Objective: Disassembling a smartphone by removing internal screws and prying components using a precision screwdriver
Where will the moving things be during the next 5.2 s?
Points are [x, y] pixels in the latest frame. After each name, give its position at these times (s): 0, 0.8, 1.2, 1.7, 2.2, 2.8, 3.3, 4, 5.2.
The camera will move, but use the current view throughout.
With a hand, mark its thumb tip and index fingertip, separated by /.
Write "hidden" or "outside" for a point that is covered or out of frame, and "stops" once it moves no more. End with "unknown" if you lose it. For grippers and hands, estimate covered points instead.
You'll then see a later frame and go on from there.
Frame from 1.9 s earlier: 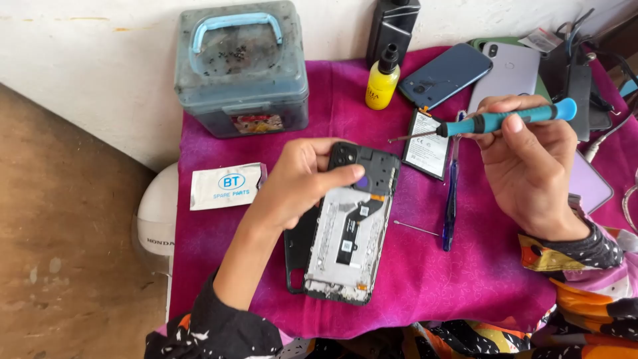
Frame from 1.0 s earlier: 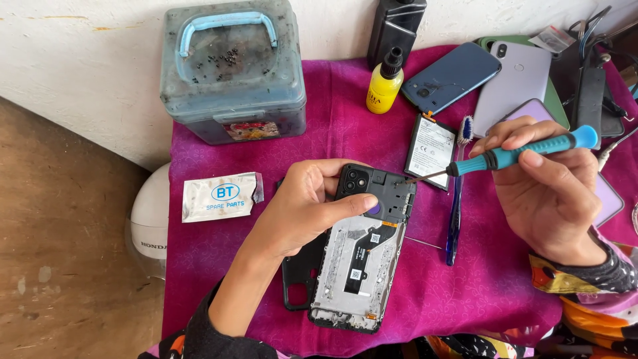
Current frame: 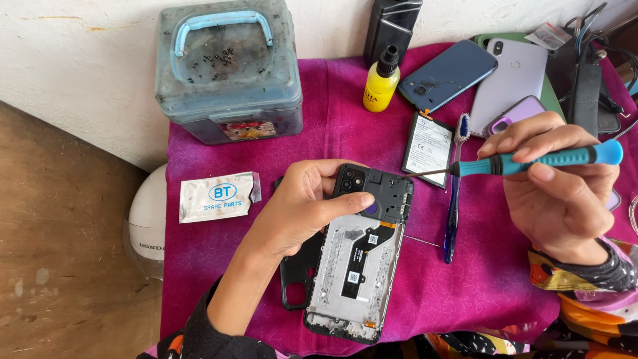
teal precision screwdriver: [510, 165] [510, 176] [510, 179] [513, 181] [522, 178] [515, 182] [517, 184] [521, 185] [532, 193]
left hand: [373, 201]/[380, 184] [373, 202]/[381, 188] [374, 203]/[382, 187] [375, 203]/[383, 189] [376, 204]/[383, 192] [377, 205]/[385, 191] [378, 205]/[384, 191] [379, 207]/[386, 191] [384, 210]/[389, 193]
right hand: [535, 172]/[521, 160] [534, 185]/[514, 177] [532, 185]/[517, 180] [535, 188]/[519, 182] [544, 184]/[527, 175] [537, 186]/[516, 180] [539, 190]/[520, 184] [539, 189]/[521, 184] [550, 190]/[526, 189]

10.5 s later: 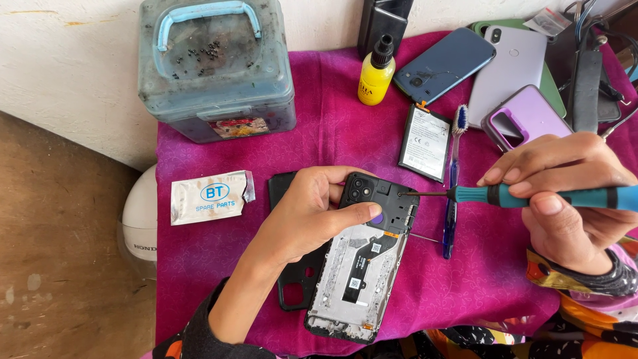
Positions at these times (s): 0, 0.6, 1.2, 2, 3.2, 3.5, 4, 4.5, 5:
opened black smartphone: [363, 257] [363, 259] [363, 259] [364, 260] [367, 247] [367, 246] [367, 244] [370, 242] [372, 241]
teal precision screwdriver: [529, 196] [531, 195] [534, 200] [538, 196] [494, 167] [504, 160] [491, 174] [476, 159] [474, 159]
left hand: [380, 212]/[385, 195] [382, 213]/[386, 199] [382, 213]/[386, 199] [382, 212]/[388, 196] [379, 200]/[382, 180] [377, 198]/[380, 175] stops
right hand: [544, 192]/[519, 191] [549, 189]/[521, 191] [541, 197]/[513, 196] [544, 195]/[513, 190] [481, 201]/[519, 92] [491, 186]/[528, 103] [538, 202]/[507, 121] [498, 177]/[509, 103] [486, 175]/[495, 112]

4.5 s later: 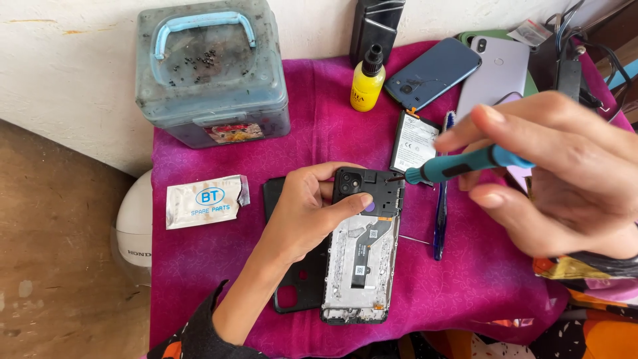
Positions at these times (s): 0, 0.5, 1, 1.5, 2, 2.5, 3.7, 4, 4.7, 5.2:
teal precision screwdriver: [459, 165] [457, 164] [466, 171] [470, 172] [467, 174] [467, 157] [474, 177] [479, 176] [472, 168] [474, 180]
left hand: [372, 201]/[372, 179] [371, 200]/[371, 177] [374, 202]/[371, 173] [374, 202]/[369, 173] [371, 199]/[367, 168] [371, 198]/[366, 168] [369, 196]/[364, 166] [372, 199]/[365, 167] stops
right hand: [480, 182]/[487, 113] [470, 179]/[475, 121] [457, 185]/[468, 141] [446, 192]/[475, 125] [468, 198]/[468, 160] [484, 164]/[459, 163] [447, 205]/[468, 168] [439, 199]/[489, 164] [458, 186]/[468, 164] [436, 204]/[475, 172]

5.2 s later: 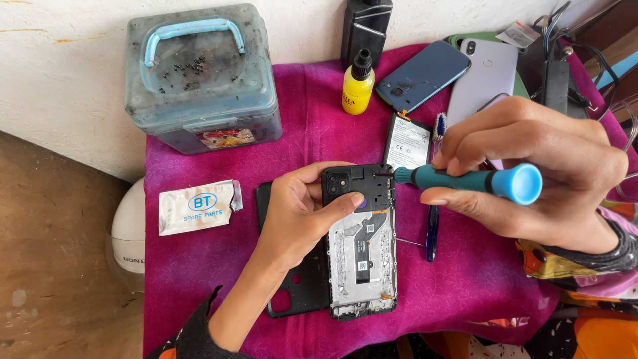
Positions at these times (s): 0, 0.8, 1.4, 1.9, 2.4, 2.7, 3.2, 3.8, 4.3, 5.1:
teal precision screwdriver: [457, 181] [446, 156] [457, 175] [459, 149] [458, 172] [461, 181] [467, 171] [451, 156] [458, 172] [460, 182]
right hand: [421, 204]/[458, 173] [442, 173]/[442, 155] [430, 202]/[459, 162] [463, 175]/[447, 124] [449, 196]/[447, 164] [439, 210]/[457, 167] [435, 184]/[471, 160] [443, 178]/[454, 148] [434, 191]/[480, 159] [442, 208]/[448, 173]

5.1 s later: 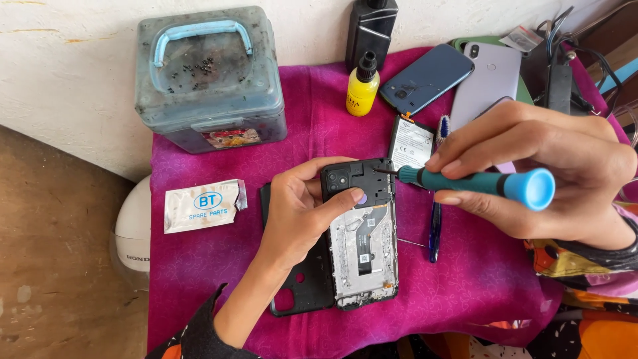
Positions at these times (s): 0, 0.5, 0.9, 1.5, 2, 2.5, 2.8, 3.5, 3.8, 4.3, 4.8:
teal precision screwdriver: [463, 182] [470, 188] [465, 156] [458, 178] [465, 173] [474, 135] [460, 157] [468, 178] [474, 163] [457, 175] [460, 179]
right hand: [444, 207]/[451, 173] [426, 203]/[501, 189] [453, 192]/[461, 132] [433, 195]/[447, 169] [424, 192]/[455, 166] [439, 166]/[459, 118] [461, 168]/[439, 142] [430, 213]/[474, 172] [442, 182]/[501, 152] [444, 195]/[459, 167] [437, 203]/[495, 181]

